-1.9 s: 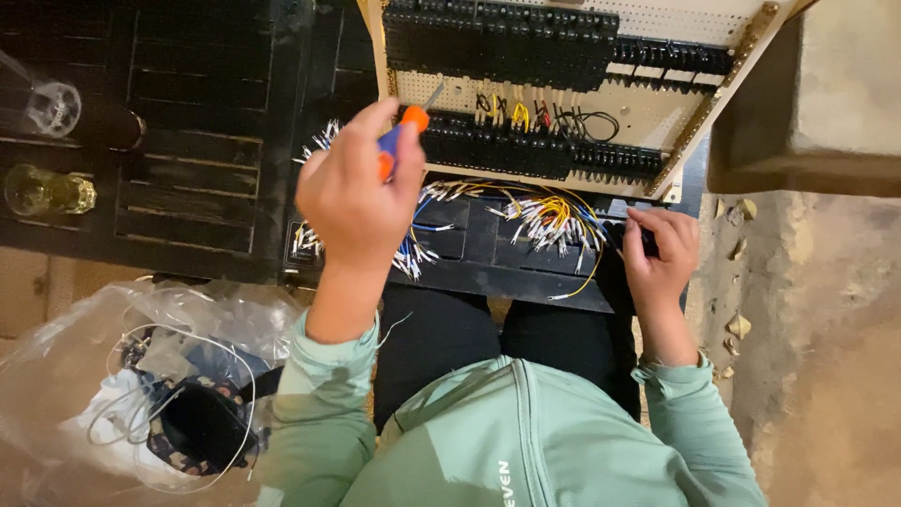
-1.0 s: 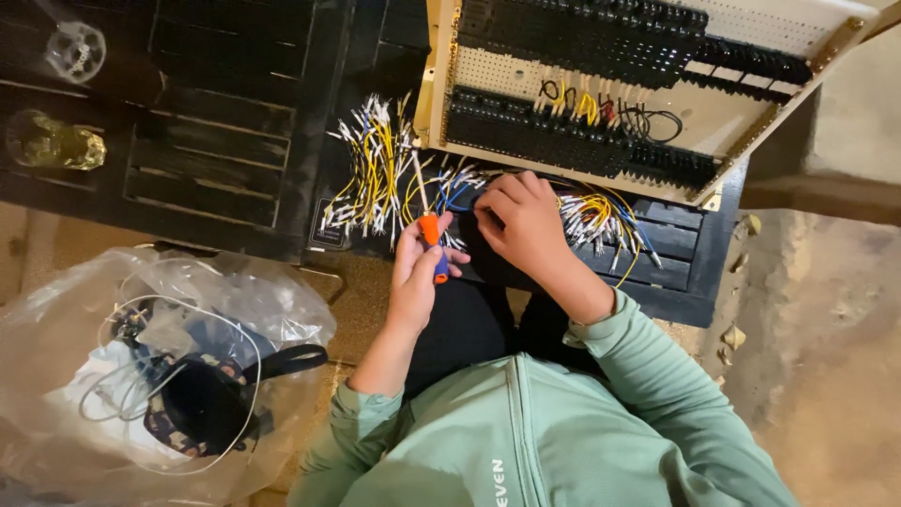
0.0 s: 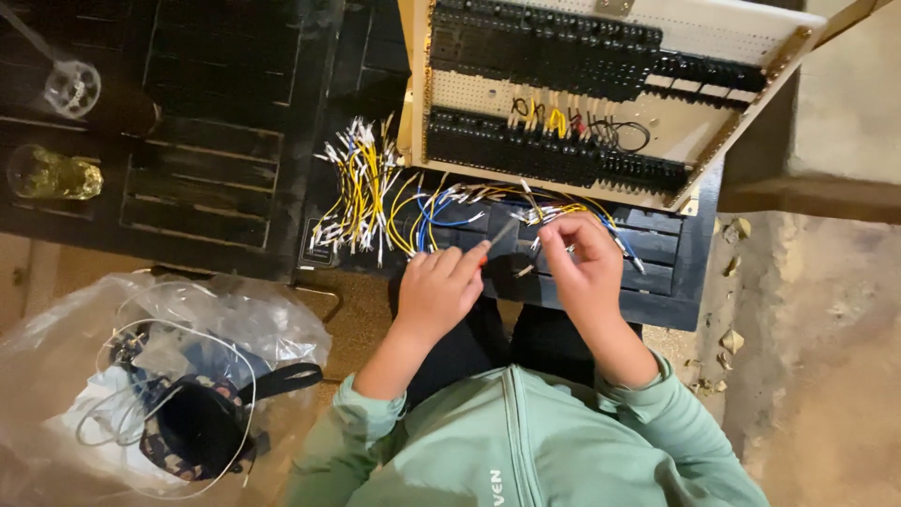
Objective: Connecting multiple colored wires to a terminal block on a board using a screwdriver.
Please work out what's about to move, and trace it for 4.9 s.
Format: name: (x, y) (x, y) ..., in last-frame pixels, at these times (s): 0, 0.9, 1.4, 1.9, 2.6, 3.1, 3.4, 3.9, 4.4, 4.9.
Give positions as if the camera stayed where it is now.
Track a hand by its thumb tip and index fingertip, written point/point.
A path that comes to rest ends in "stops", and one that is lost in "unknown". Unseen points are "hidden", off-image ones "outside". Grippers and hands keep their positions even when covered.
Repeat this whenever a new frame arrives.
orange and blue screwdriver: (481, 253) (484, 239) (484, 239) (484, 239) (484, 239) (484, 239) (484, 239) (484, 239) (484, 239) (472, 224)
short black wire with white ends: (541, 228) (495, 183) (484, 149) (481, 151) (485, 152) (489, 151) (492, 152) (495, 150) (490, 130) (490, 127)
left hand: (477, 270)/(487, 248) (503, 144)/(508, 133) (490, 105)/(496, 118) (484, 107)/(491, 112) (494, 109)/(495, 115) (489, 100)/(487, 105) (492, 104)/(487, 108) (495, 99)/(490, 104) (484, 122)/(468, 106) (451, 246)/(442, 222)
right hand: (544, 230)/(545, 236) (492, 202)/(497, 191) (482, 180)/(488, 162) (479, 182)/(485, 163) (488, 201)/(493, 176) (491, 197)/(498, 175) (494, 199)/(501, 178) (498, 197)/(505, 176) (496, 162)/(500, 150) (500, 153)/(502, 147)

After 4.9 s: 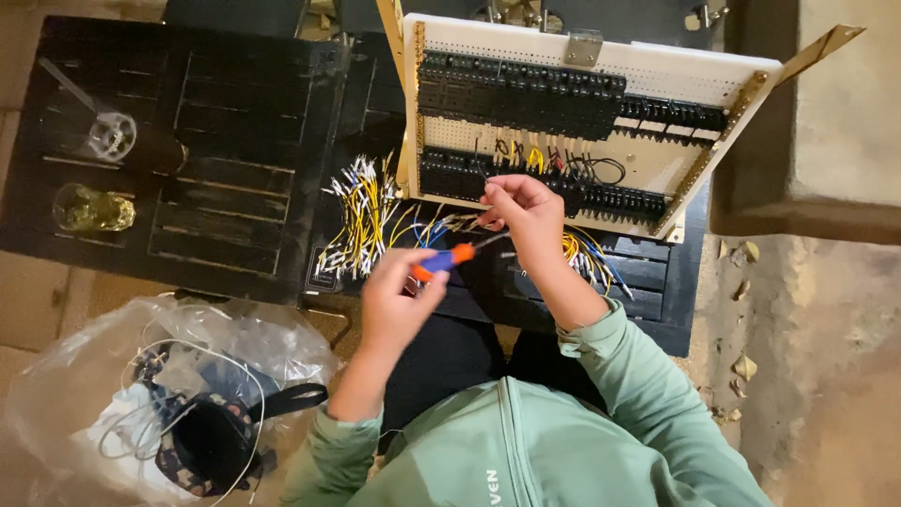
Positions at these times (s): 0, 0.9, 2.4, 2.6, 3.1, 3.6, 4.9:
orange and blue screwdriver: (462, 253) (470, 149) (477, 144) (478, 147) (476, 146) (474, 148) (465, 249)
left hand: (442, 274)/(433, 252) (468, 191)/(470, 163) (466, 185)/(488, 171) (495, 199)/(486, 164) (490, 189)/(485, 156) (485, 194)/(497, 156) (489, 150)/(517, 145)
right hand: (488, 188)/(490, 182) (494, 186)/(494, 180) (497, 188)/(496, 180) (501, 185)/(502, 177) (498, 186)/(499, 178) (497, 188)/(498, 178) (490, 151)/(516, 99)

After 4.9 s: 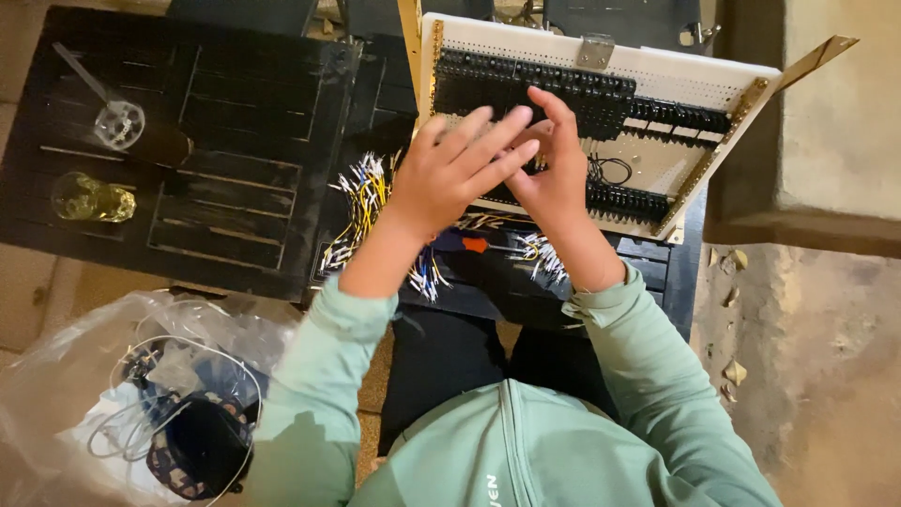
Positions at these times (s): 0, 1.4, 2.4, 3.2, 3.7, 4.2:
orange and blue screwdriver: (474, 244) (474, 244) (474, 244) (448, 245) (474, 201) (477, 198)
left hand: (503, 144)/(532, 138) (495, 151)/(496, 138) (483, 159)/(485, 158) (437, 247)/(425, 226) (481, 233)/(466, 220) (483, 235)/(472, 218)
right hand: (503, 146)/(531, 95) (511, 132)/(514, 117) (503, 147)/(501, 135) stops

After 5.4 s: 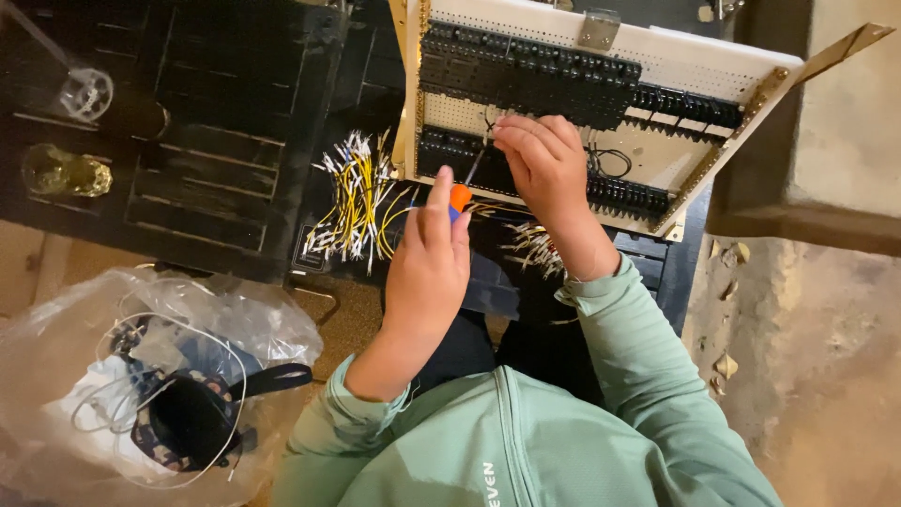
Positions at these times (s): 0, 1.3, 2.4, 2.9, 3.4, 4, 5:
orange and blue screwdriver: (459, 196) (468, 191) (469, 187) (469, 187) (468, 187) (470, 185) (478, 282)
left hand: (462, 217)/(446, 171) (473, 216)/(496, 192) (475, 214)/(489, 179) (473, 213)/(493, 175) (471, 212)/(488, 172) (470, 216)/(488, 188) (457, 283)/(457, 269)
right hand: (493, 135)/(495, 129) (495, 136)/(499, 133) (497, 135)/(499, 134) (497, 137)/(498, 136) (496, 137)/(498, 133) (498, 136)/(498, 137) (586, 298)/(592, 280)

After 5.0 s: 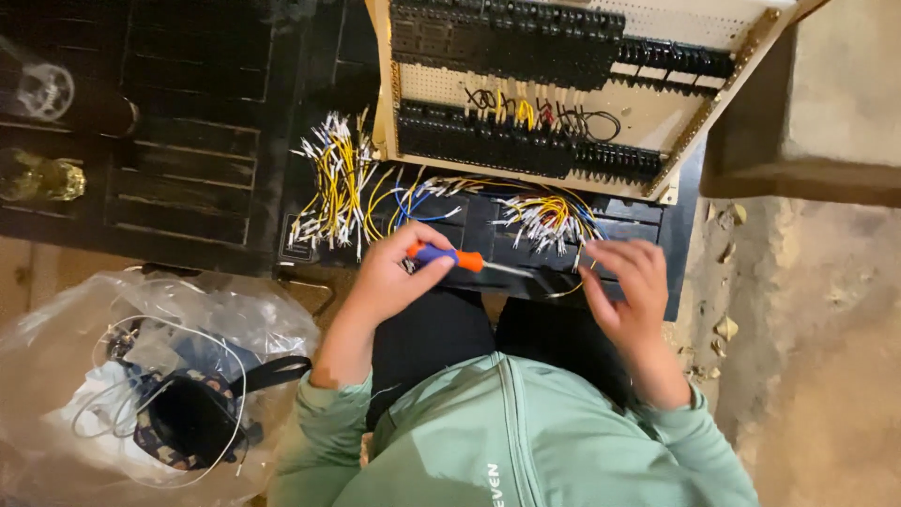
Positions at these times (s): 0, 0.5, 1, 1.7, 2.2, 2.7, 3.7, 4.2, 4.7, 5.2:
orange and blue screwdriver: (469, 261) (510, 292) (557, 307) (538, 304) (542, 307) (543, 306) (537, 303) stops
blue wire with white ends: (421, 215) (421, 215) (423, 207) (427, 193) (459, 219) (458, 233) stops
left hand: (447, 263)/(446, 249) (488, 298)/(481, 284) (474, 248)/(471, 230) (428, 211)/(426, 207) (481, 251)/(479, 256) (424, 209)/(415, 208) (453, 110)/(449, 109) (454, 94)/(455, 99) stops
right hand: (580, 269)/(585, 250) (541, 314)/(536, 298) (587, 280)/(560, 293) (540, 285)/(522, 282) (547, 284)/(528, 280) (549, 283)/(531, 280) (541, 281)/(524, 279) stops

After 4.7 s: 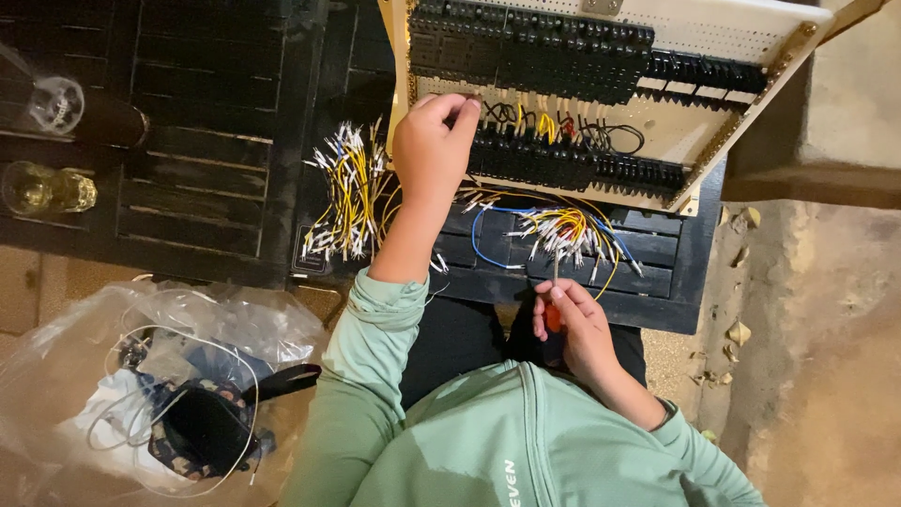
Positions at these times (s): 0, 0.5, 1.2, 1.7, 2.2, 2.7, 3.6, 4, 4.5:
orange and blue screwdriver: (553, 314) (555, 316) (564, 278) (478, 209) (439, 137) (455, 129) (465, 123) (468, 123) (462, 150)
dark wire with white ends: (465, 130) (464, 128) (439, 220) (451, 232) (468, 248) stops
left hand: (472, 105)/(474, 109) (471, 101)/(474, 114) (441, 223)/(437, 202) (476, 251)/(476, 242) (437, 162)/(414, 151) (459, 165)/(441, 154) (457, 161)/(478, 138) (487, 161)/(467, 103) (472, 152)/(484, 102)
right hand: (556, 291)/(538, 288) (555, 291)/(538, 293) (580, 258)/(565, 245) (494, 180)/(484, 173) (493, 114)/outside (499, 113)/(512, 4) (502, 115)/(512, 8) (502, 110)/(517, 7) (500, 102)/(517, 5)

